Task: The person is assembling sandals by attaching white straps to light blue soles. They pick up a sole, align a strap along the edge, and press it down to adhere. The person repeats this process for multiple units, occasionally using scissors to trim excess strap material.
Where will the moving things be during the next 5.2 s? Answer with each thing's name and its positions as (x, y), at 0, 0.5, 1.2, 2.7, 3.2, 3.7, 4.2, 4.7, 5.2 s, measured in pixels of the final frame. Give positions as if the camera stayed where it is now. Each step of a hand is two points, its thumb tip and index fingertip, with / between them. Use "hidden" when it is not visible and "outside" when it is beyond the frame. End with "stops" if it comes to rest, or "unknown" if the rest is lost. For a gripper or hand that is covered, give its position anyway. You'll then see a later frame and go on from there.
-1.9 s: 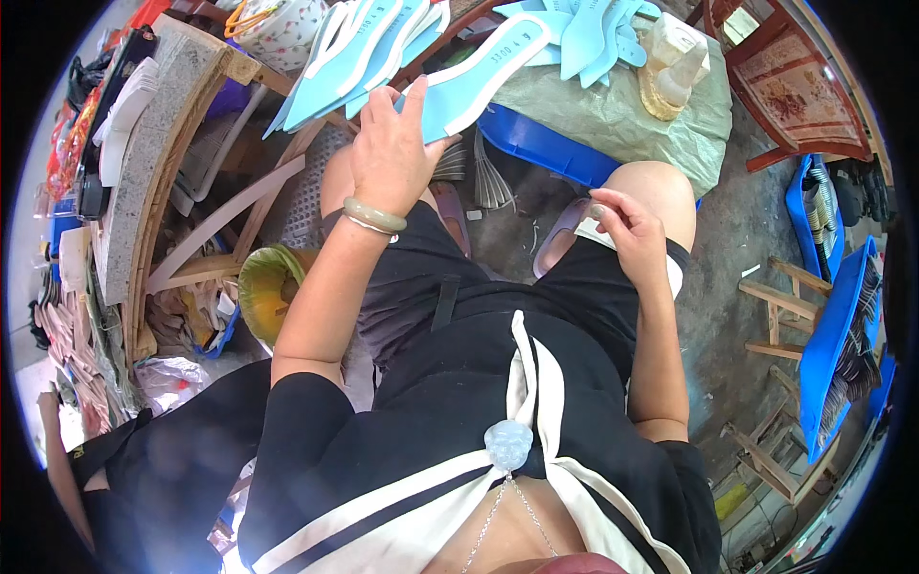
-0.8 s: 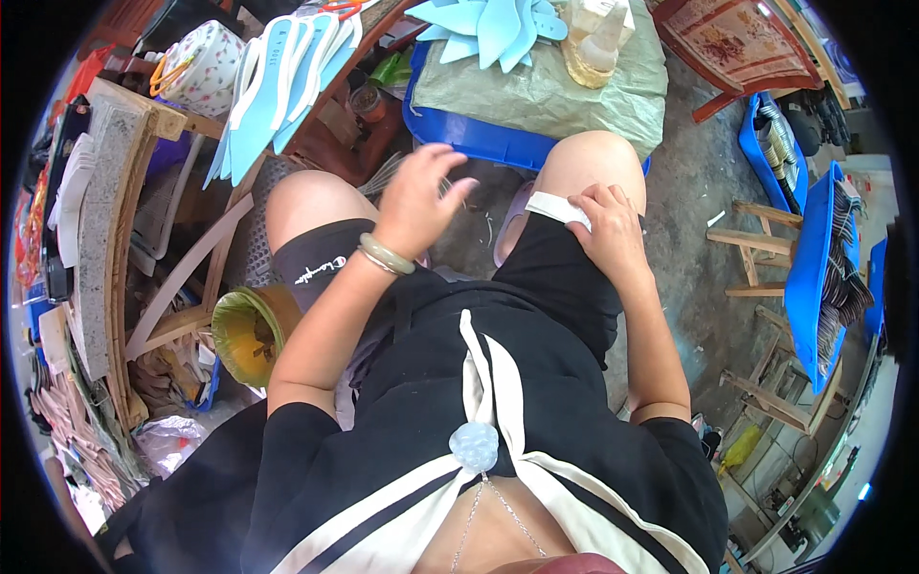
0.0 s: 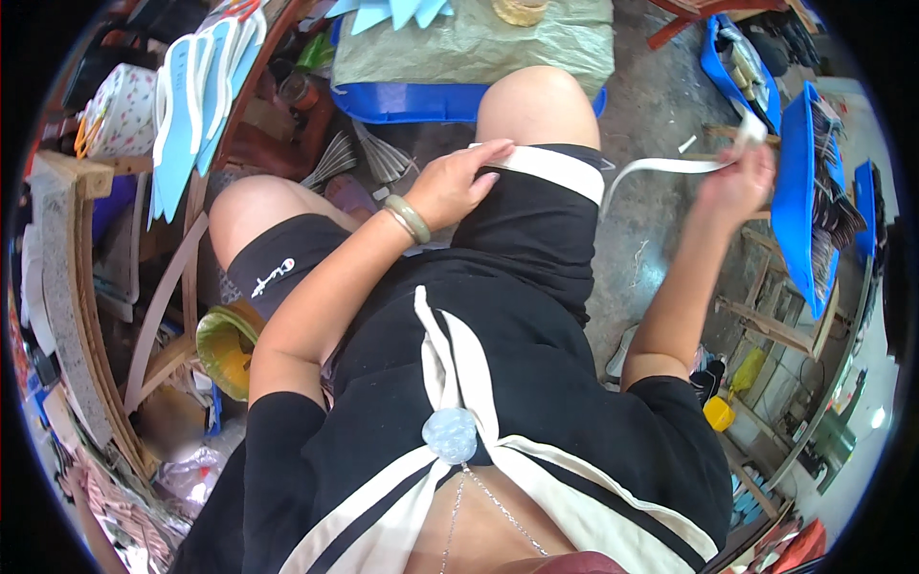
light blue pointed sole: hidden hidden hidden outside outside (341, 103) (327, 115) (330, 114) (348, 134)
white strap: (675, 165) (578, 38) (500, 29) (438, 11) outside (410, 132) (434, 101) (428, 135) (463, 177)
left hand: (495, 181)/(508, 141) (556, 115)/(565, 95) (408, 50)/(390, 18) outside outside (293, 130)/(309, 62) (298, 103)/(322, 79) (311, 113)/(331, 85) (370, 145)/(365, 88)
right hand: (750, 147)/(757, 141) outside (496, 1)/outside outside outside (396, 93)/(390, 100) (427, 56)/(415, 40) (406, 70)/(394, 65) (398, 118)/(397, 105)

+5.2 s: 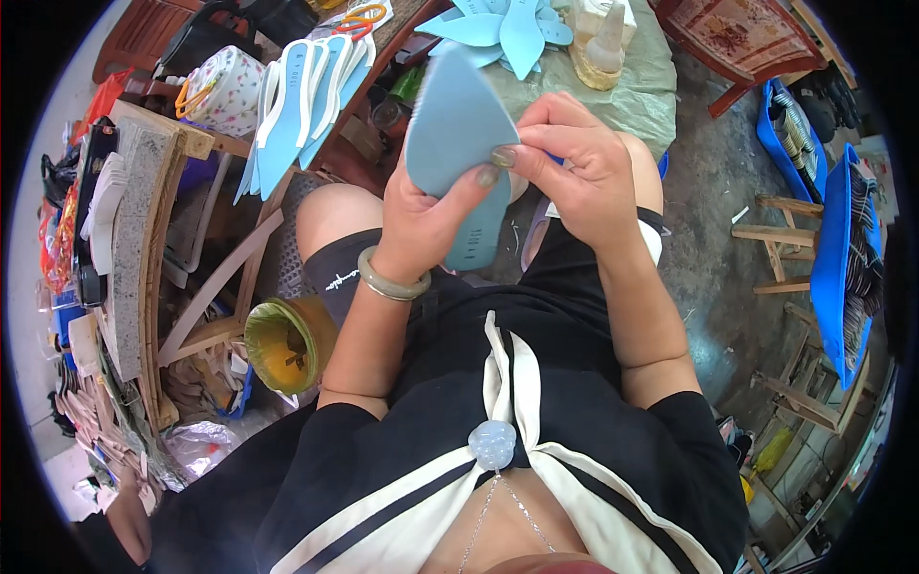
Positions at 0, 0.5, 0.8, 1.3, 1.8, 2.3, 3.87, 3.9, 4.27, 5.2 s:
light blue pointed sole: (465, 158) (403, 159) (390, 164) (384, 162) (375, 161) (419, 159) (498, 286) (498, 286) (504, 282) (374, 147)
white strap: (551, 210) (467, 134) (450, 139) (444, 148) (439, 151) (477, 191) (481, 213) (482, 214) (493, 214) (479, 171)
left hand: (484, 170)/(481, 124) (363, 141)/(395, 77) (337, 156)/(365, 85) (334, 152)/(360, 87) (328, 148)/(353, 85) (396, 129)/(428, 83) (486, 271)/(501, 274) (487, 271)/(502, 274) (489, 267)/(507, 265) (412, 136)/(422, 109)
right hand: (508, 154)/(507, 143) (501, 142)/(490, 126) (480, 155)/(466, 148) (472, 168)/(459, 161) (465, 169)/(451, 165) (466, 165)/(463, 162) (533, 247)/(528, 210) (534, 253)/(526, 221) (538, 246)/(522, 214) (503, 152)/(490, 128)

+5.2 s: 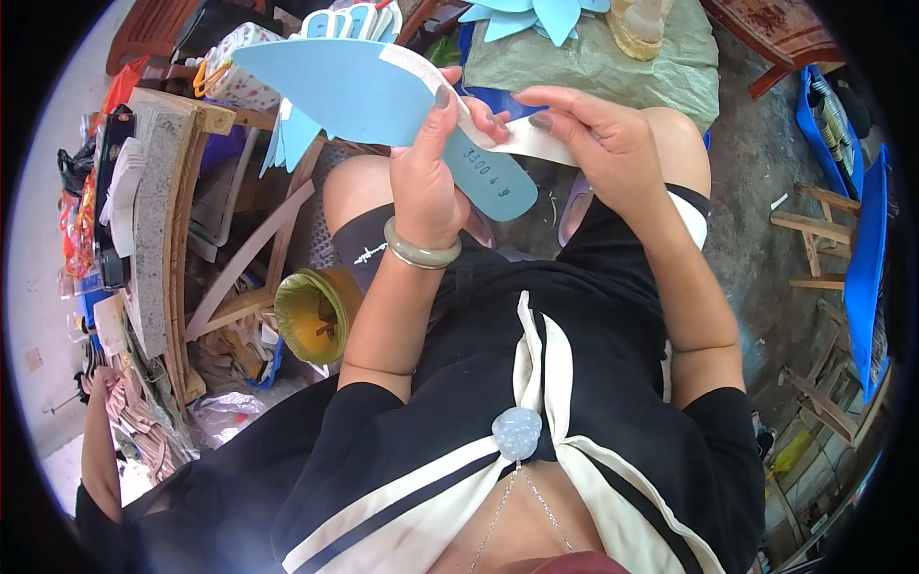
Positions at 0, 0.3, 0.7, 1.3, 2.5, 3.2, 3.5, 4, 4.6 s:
light blue pointed sole: (402, 112) (366, 138) (334, 184) (479, 165) (518, 173) (481, 159) (477, 160) (477, 177) (480, 164)
white strap: (517, 138) (492, 154) (474, 176) (522, 155) (526, 78) (440, 77) (447, 79) (433, 94) (469, 106)
left hand: (443, 99)/(454, 72) (372, 111)/(401, 77) (304, 178)/(351, 107) (493, 224)/(478, 187) (537, 131)/(548, 111) (428, 115)/(459, 73) (446, 124)/(483, 84) (467, 126)/(474, 115) (508, 158)/(517, 138)
right hand: (543, 118)/(529, 92) (532, 167)/(516, 156) (515, 191)/(498, 169) (557, 170)/(563, 149) (573, 74)/(557, 49) (515, 148)/(511, 125) (502, 162)/(499, 129) (529, 182)/(520, 164) (516, 165)/(511, 150)

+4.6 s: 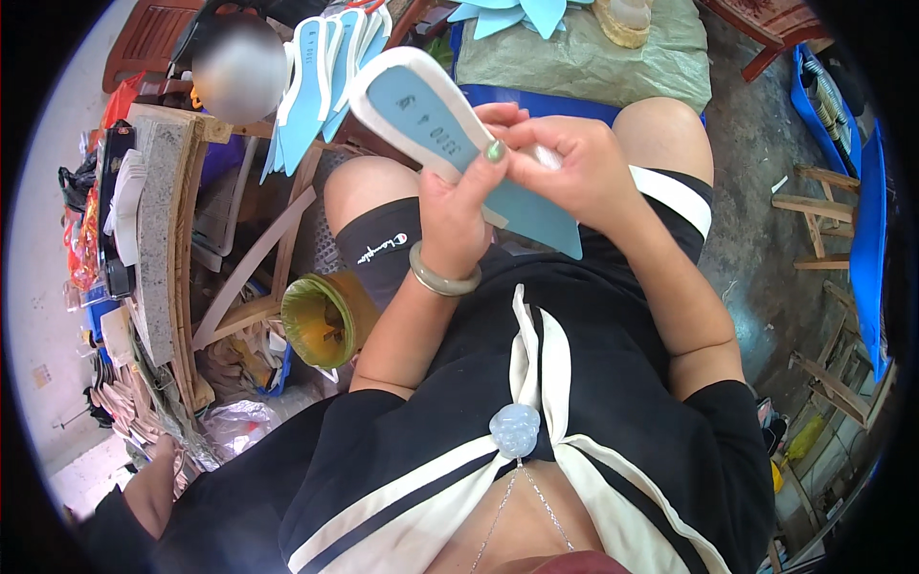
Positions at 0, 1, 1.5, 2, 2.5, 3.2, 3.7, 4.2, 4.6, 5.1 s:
light blue pointed sole: (471, 155) (457, 162) (471, 163) (457, 161) (452, 159) (447, 149) (383, 144) (334, 141) (353, 148) (437, 144)
white strap: (457, 100) (444, 113) (452, 113) (437, 121) (433, 111) (439, 106) (362, 112) (308, 124) (323, 128) (415, 111)
orange-handled scissors: outside outside outside outside outside outside outside (389, 2) outside (511, 89)
left hand: (497, 147)/(505, 128) (473, 135)/(482, 125) (496, 141)/(491, 126) (469, 139)/(472, 127) (469, 141)/(473, 125) (471, 139)/(477, 128) (387, 125)/(394, 116) (323, 121)/(332, 113) (342, 122)/(351, 113) (438, 119)/(444, 111)
right hand: (507, 155)/(501, 141) (541, 153)/(531, 153) (507, 156)/(506, 149) (533, 152)/(517, 156) (541, 136)/(532, 126) (535, 162)/(525, 154) (458, 73)/(456, 73) outside outside (500, 148)/(503, 71)

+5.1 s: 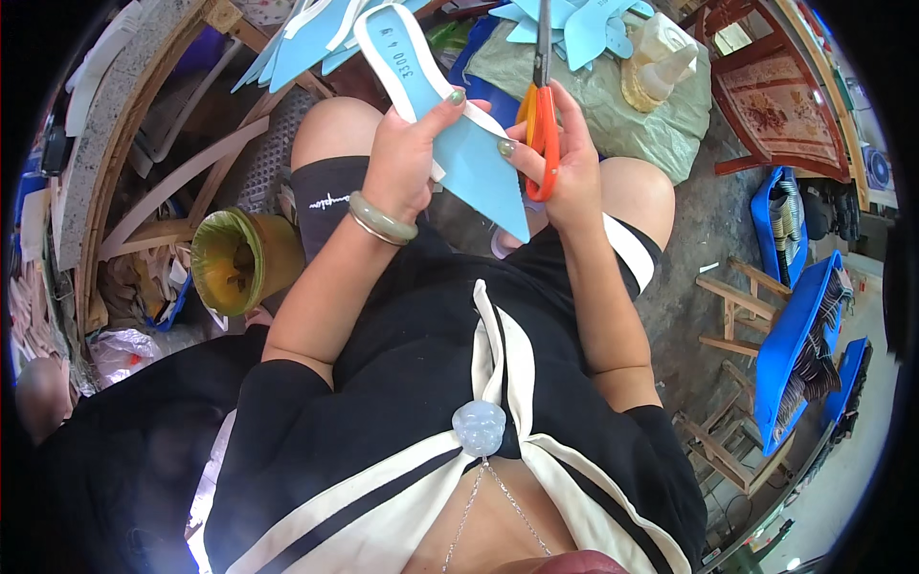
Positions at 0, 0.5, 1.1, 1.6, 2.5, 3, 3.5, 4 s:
light blue pointed sole: (445, 122) (454, 164) (364, 161) (440, 268) (339, 87) (412, 89) (481, 120) (453, 168)
white strap: (439, 82) (462, 124) (374, 135) (468, 272) (304, 54) (395, 39) (490, 80) (480, 161)
orange-handled scissors: (541, 103) (526, 124) (567, 216) (527, 253) outside hidden hidden hidden
left hand: (462, 99)/(465, 93) (466, 130)/(478, 129) (442, 143)/(428, 120) (479, 210)/(471, 193) (346, 71)/(354, 63) (437, 76)/(440, 63) (503, 102)/(509, 94) (531, 110)/(516, 139)
right hand: (505, 151)/(537, 84) (510, 170)/(515, 92) (550, 279)/(548, 185) (491, 290)/(520, 227) outside (491, 92)/(480, 96) (522, 147)/(495, 172) (559, 71)/(523, 63)

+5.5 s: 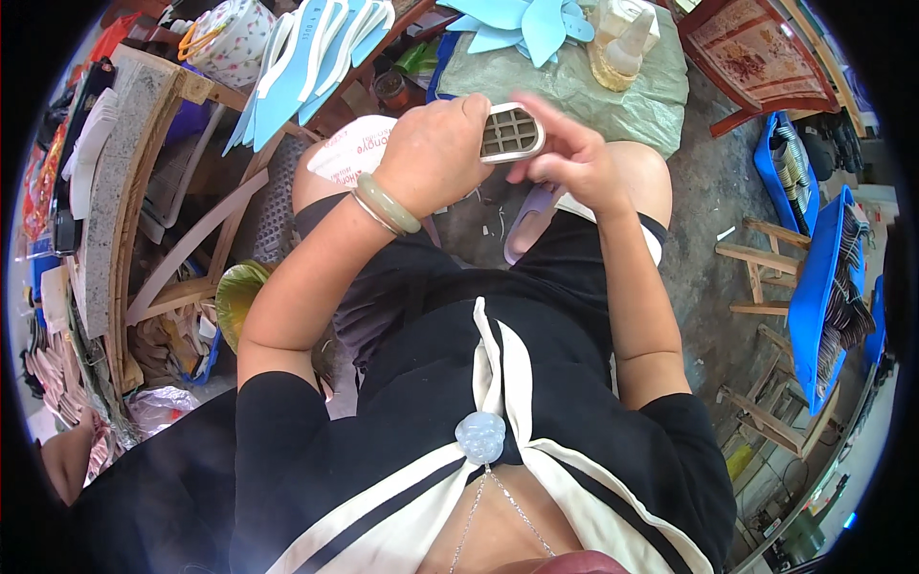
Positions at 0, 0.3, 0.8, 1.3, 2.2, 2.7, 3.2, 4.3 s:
light blue pointed sole: (428, 143) (429, 130) (508, 169) (523, 142) (497, 116) (648, 88) (660, 95) (660, 95)
white strap: (517, 155) (514, 159) (535, 181) (555, 140) (516, 118) (667, 88) (673, 98) (673, 98)
white strap: (577, 208) (577, 208) (577, 208) (577, 208) (577, 208) (577, 208) (632, 221) (588, 187)
left hand: (486, 151)/(478, 116) (491, 142)/(492, 111) (542, 141)/(535, 111) (480, 149)/(509, 151) (480, 205)/(465, 131) (516, 182)/(517, 160) (566, 213)/(581, 180) (551, 180)/(558, 171)
right hand: (525, 149)/(509, 108) (534, 104)/(507, 108) (552, 89)/(554, 68) (581, 49)/(570, 32) (493, 127)/(486, 112) (656, 119)/(659, 98) (676, 127)/(684, 124) (564, 206)/(573, 180)

